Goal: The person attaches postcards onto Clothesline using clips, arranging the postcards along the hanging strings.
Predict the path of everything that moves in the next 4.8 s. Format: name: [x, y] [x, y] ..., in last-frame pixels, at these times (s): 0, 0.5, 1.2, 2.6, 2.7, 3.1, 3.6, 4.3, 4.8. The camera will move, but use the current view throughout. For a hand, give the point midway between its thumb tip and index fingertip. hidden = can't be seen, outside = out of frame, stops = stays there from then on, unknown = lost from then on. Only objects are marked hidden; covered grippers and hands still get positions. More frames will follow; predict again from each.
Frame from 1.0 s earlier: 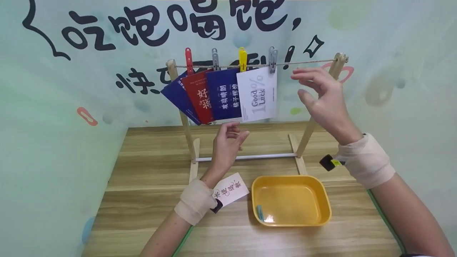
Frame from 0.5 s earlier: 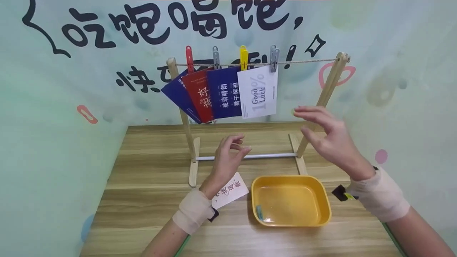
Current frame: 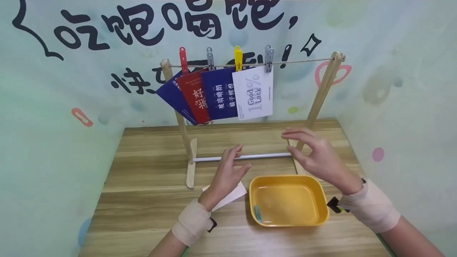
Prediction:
left hand: [247, 150] [246, 164] [254, 187] [257, 203] [257, 203] [257, 203] [257, 203] [256, 204] [252, 200]
right hand: [284, 139] [270, 165] [258, 196] [252, 205] [252, 205] [254, 207] [255, 202] [256, 202] [256, 196]

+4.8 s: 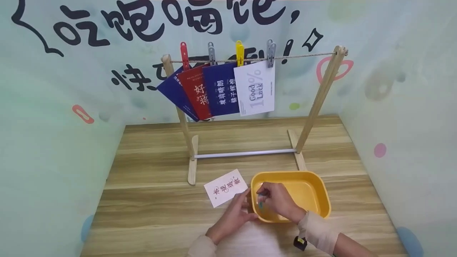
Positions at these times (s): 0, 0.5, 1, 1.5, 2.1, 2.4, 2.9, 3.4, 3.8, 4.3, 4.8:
pale pink postcard with red characters: [226, 188] [226, 188] [226, 188] [226, 188] [225, 187] [225, 189] [230, 181] [243, 154] [258, 131] [276, 101] [283, 86]
light blue clothes clip: [261, 203] [256, 188] [250, 169] [245, 159] [244, 159] [245, 161] [255, 158] [271, 137] [289, 109] [308, 72] [311, 48]
left hand: [253, 196] [238, 184] [221, 175] [219, 181] [217, 182] [218, 186] [223, 179] [236, 155] [253, 132] [269, 103] [278, 91]
right hand: [257, 192] [255, 177] [248, 161] [246, 151] [245, 151] [246, 153] [256, 149] [273, 129] [291, 99] [310, 60] [314, 34]

